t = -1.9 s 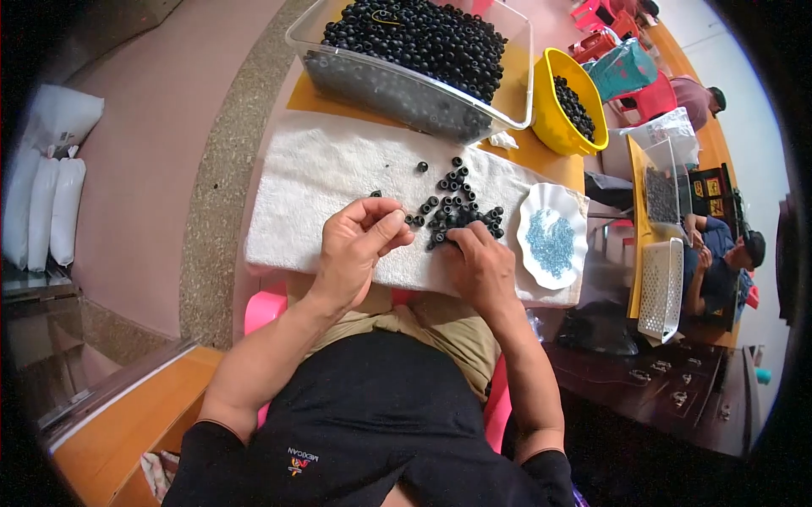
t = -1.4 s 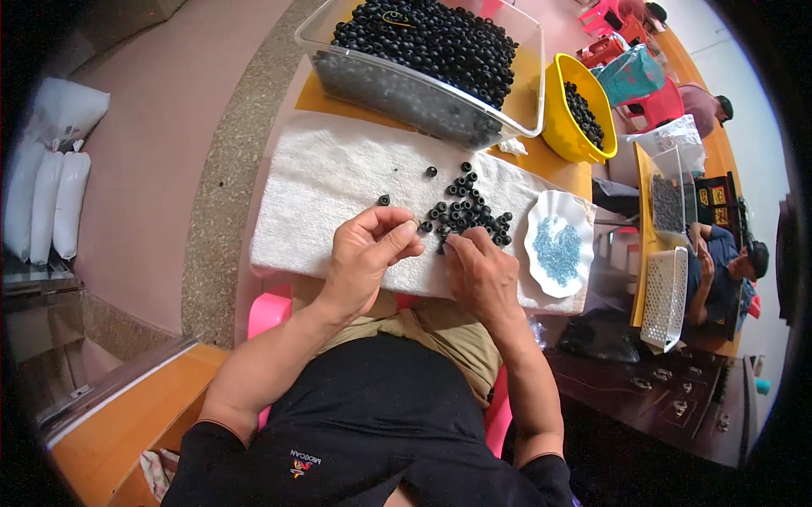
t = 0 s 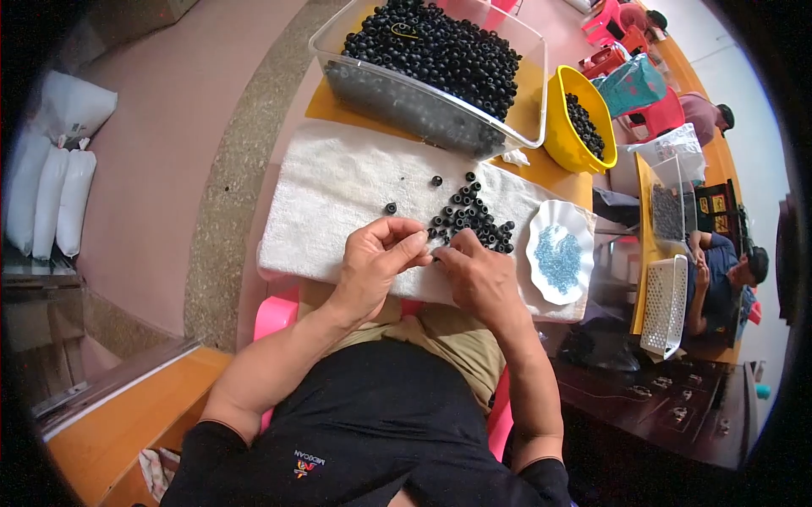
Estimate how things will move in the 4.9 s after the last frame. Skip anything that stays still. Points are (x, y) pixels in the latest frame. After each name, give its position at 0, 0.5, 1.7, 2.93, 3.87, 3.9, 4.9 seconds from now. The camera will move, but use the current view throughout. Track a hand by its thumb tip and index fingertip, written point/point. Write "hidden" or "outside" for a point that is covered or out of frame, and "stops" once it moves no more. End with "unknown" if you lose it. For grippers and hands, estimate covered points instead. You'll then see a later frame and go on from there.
black plastic bead: (435, 257) hidden (449, 269) (453, 275) (454, 286) (453, 287) (457, 292)
left hand: (419, 236)/(422, 232) (419, 238)/(422, 232) (442, 275)/(446, 266) (445, 278)/(447, 270) (450, 295)/(448, 279) (449, 296)/(448, 280) (452, 301)/(450, 290)
right hand: (452, 268)/(446, 259) (447, 279)/(439, 267) (454, 279)/(451, 263) (455, 285)/(458, 275) (461, 290)/(461, 281) (461, 291)/(461, 282) (461, 298)/(457, 290)

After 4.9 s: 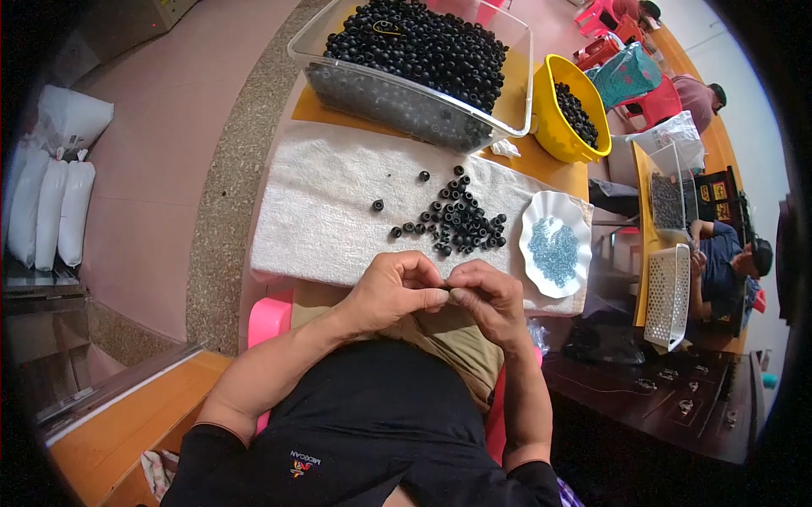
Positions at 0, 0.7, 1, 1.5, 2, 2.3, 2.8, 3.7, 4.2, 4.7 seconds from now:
black plastic bead: (448, 288) (471, 281) (471, 283) (453, 291) (449, 299) (449, 298) (449, 299) hidden hidden (454, 284)
right hand: (453, 293)/(448, 285) (468, 286)/(467, 279) (473, 288)/(470, 282) (457, 296)/(457, 286) (453, 302)/(451, 294) (451, 303)/(448, 294) (456, 298)/(453, 292) (445, 303)/(452, 282) (448, 295)/(463, 273) (451, 292)/(472, 269)

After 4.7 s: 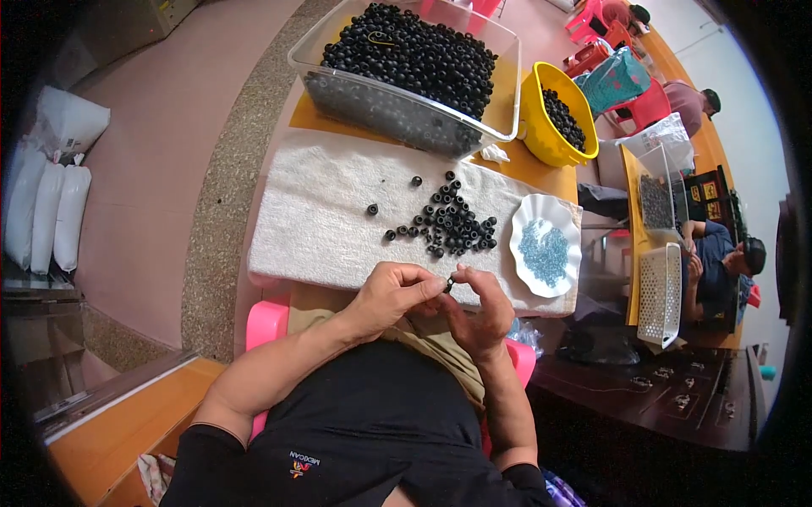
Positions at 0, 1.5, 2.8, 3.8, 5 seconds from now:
left hand: (438, 283)/(443, 293) (440, 290)/(442, 297) (442, 292)/(443, 297) (442, 288)/(442, 298) (442, 300)/(443, 302)
right hand: (445, 293)/(465, 270) (441, 299)/(452, 277) (452, 296)/(452, 291) (444, 299)/(456, 281) (453, 302)/(452, 297)

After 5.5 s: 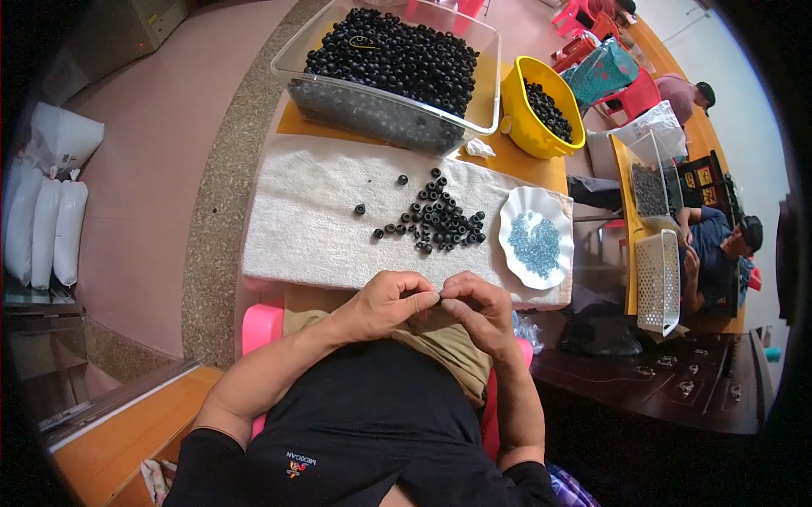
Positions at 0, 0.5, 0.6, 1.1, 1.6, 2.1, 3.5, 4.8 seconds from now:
left hand: (434, 299)/(436, 303) (433, 294)/(435, 299) (430, 291)/(432, 296) (427, 286)/(430, 293) (427, 289)/(427, 289) (418, 278)/(418, 274) (423, 285)/(425, 274) (424, 283)/(431, 280)
right hand: (445, 303)/(444, 298) (445, 302)/(445, 291) (439, 302)/(443, 285) (431, 296)/(438, 279) (560, 180)/(564, 169) (522, 176)/(520, 161) (428, 291)/(427, 272) (429, 294)/(428, 273)

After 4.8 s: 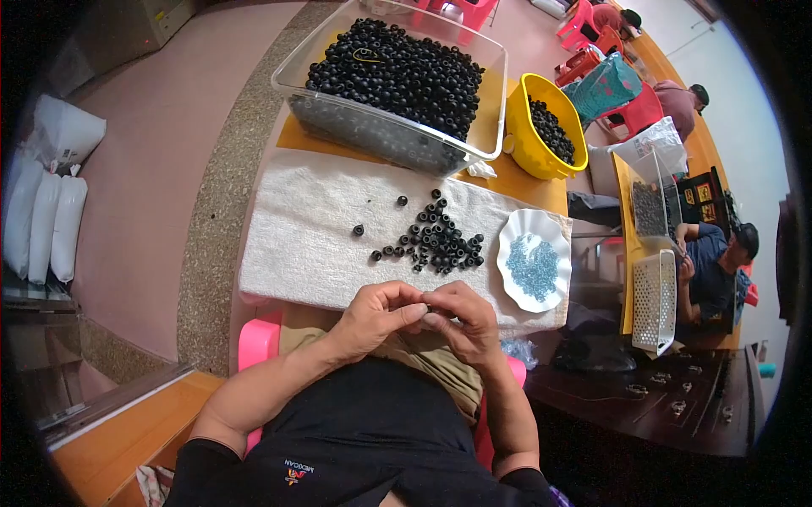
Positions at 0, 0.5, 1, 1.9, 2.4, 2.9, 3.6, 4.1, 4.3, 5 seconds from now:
right hand: (426, 317)/(426, 297) (423, 319)/(431, 304) (424, 313)/(436, 302) (428, 309)/(434, 302) (435, 320)/(436, 311) (437, 317)/(436, 311) (434, 317)/(434, 309) (428, 313)/(425, 297) (427, 314)/(425, 302) (429, 321)/(429, 315)

